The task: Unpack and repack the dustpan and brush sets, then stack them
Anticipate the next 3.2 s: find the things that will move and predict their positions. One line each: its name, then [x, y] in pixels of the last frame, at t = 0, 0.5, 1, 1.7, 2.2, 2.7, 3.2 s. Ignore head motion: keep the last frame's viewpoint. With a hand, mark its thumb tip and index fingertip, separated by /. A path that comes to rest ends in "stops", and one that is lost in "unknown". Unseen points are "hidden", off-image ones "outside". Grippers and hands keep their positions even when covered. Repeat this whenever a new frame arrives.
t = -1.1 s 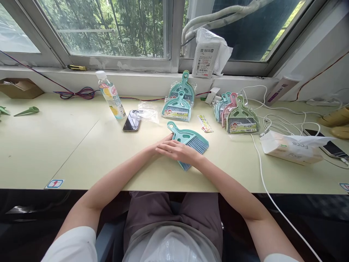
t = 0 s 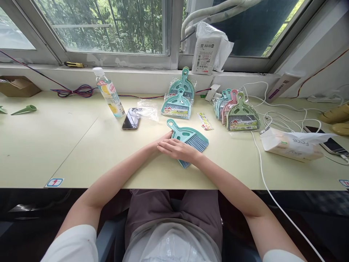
right hand: [167, 149]/[158, 148] [169, 148]/[158, 149] [168, 147]/[159, 148] [168, 146]/[159, 145] [168, 146]/[166, 146] [170, 147]/[163, 147] [170, 146]/[160, 146]

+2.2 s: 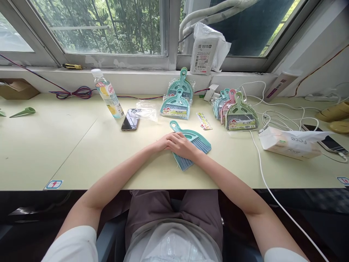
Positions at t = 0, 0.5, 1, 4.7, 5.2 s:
right hand: [167, 146]/[166, 146] [169, 147]/[162, 148] [170, 147]/[159, 146] [167, 144]/[170, 144] [168, 142]/[173, 144]

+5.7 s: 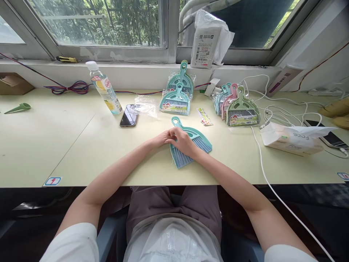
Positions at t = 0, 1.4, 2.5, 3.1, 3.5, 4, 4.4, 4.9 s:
teal dustpan and brush set: [190, 142] [190, 142] [176, 126] [178, 125] [175, 121] [172, 119] stops
colorful paper label card: [204, 116] [204, 116] [204, 116] [204, 116] [203, 113] [192, 129] [196, 121] [184, 138]
right hand: [168, 138]/[171, 138] [167, 140]/[170, 140] [189, 121]/[189, 120] [195, 114]/[191, 115] [198, 120]/[200, 116] [191, 125]/[191, 119] [197, 114]/[198, 116] [192, 114]/[190, 109]

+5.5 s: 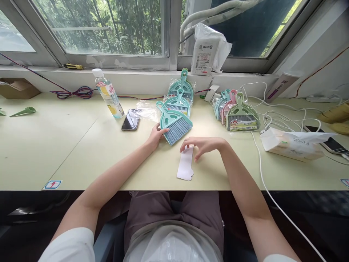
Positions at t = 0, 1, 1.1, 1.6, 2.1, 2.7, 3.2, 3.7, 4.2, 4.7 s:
colorful paper label card: [185, 164] [181, 152] [181, 152] [181, 150] [184, 126] [176, 132] [176, 128] [178, 128] [183, 128] [181, 129]
right hand: [192, 159]/[182, 152] [188, 150]/[184, 143] [188, 150]/[185, 144] [188, 150]/[183, 141] [188, 126]/[188, 126] [183, 131]/[179, 131] [180, 132]/[177, 129] [185, 126]/[187, 121] [184, 130]/[185, 126] [182, 131]/[184, 127]

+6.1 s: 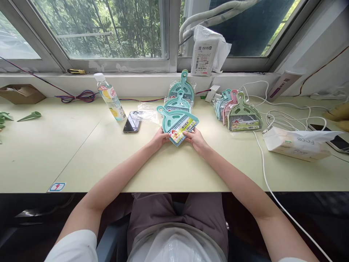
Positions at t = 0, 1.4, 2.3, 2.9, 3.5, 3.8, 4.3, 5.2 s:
teal dustpan and brush set: [178, 125] [179, 125] [179, 124] [186, 120] [184, 123] [182, 124] [176, 128] [172, 132]
colorful paper label card: [183, 131] [183, 131] [184, 129] [190, 125] [188, 127] [187, 128] [182, 131] [179, 134]
clear plastic bag: [148, 114] [148, 114] [148, 114] [144, 119] [138, 124] [134, 125] [131, 126] [144, 117]
left hand: [172, 137]/[172, 126] [175, 136]/[172, 126] [171, 128]/[171, 124] [153, 124]/[153, 121] [151, 130]/[151, 131] [146, 132]/[150, 132] [146, 131]/[150, 126] [147, 128]/[154, 118]
right hand: [183, 132]/[186, 127] [184, 131]/[187, 127] [185, 129]/[186, 127] [191, 127]/[192, 125] [189, 128]/[190, 126] [188, 129]/[188, 127] [183, 131]/[183, 128] [180, 133]/[180, 130]

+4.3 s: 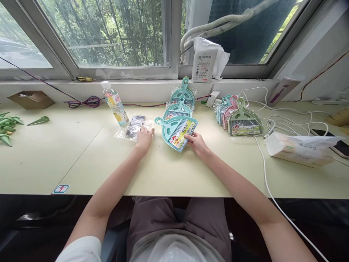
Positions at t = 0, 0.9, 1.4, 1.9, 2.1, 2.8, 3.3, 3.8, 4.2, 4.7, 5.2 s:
teal dustpan and brush set: [178, 132] [174, 136] [175, 133] [177, 132] [177, 129] [182, 126] [183, 125] [184, 123] [178, 125] [169, 133] [181, 124]
colorful paper label card: [183, 135] [180, 138] [181, 135] [180, 135] [181, 134] [187, 133] [188, 132] [188, 130] [183, 132] [178, 140] [186, 132]
clear plastic bag: [134, 130] [147, 121] [155, 118] [165, 113] [168, 112] [178, 122] [183, 127] [184, 127] [181, 129] [176, 137] [183, 129]
left hand: [148, 135]/[153, 130] [149, 132]/[156, 122] [155, 131]/[163, 123] [168, 131]/[175, 126] [162, 128]/[161, 118] [174, 133]/[180, 132] [179, 137]/[182, 131] [179, 140]/[185, 134] [153, 125]/[175, 126] [162, 126]/[175, 127] [156, 123]/[176, 127]
right hand: [184, 135]/[184, 133] [181, 137]/[181, 135] [182, 135]/[182, 133] [180, 136]/[181, 133] [181, 135]/[183, 132] [186, 132]/[188, 131] [187, 132]/[189, 130] [189, 131]/[191, 128] [186, 132]/[186, 129] [180, 138]/[178, 135] [186, 132]/[186, 129]

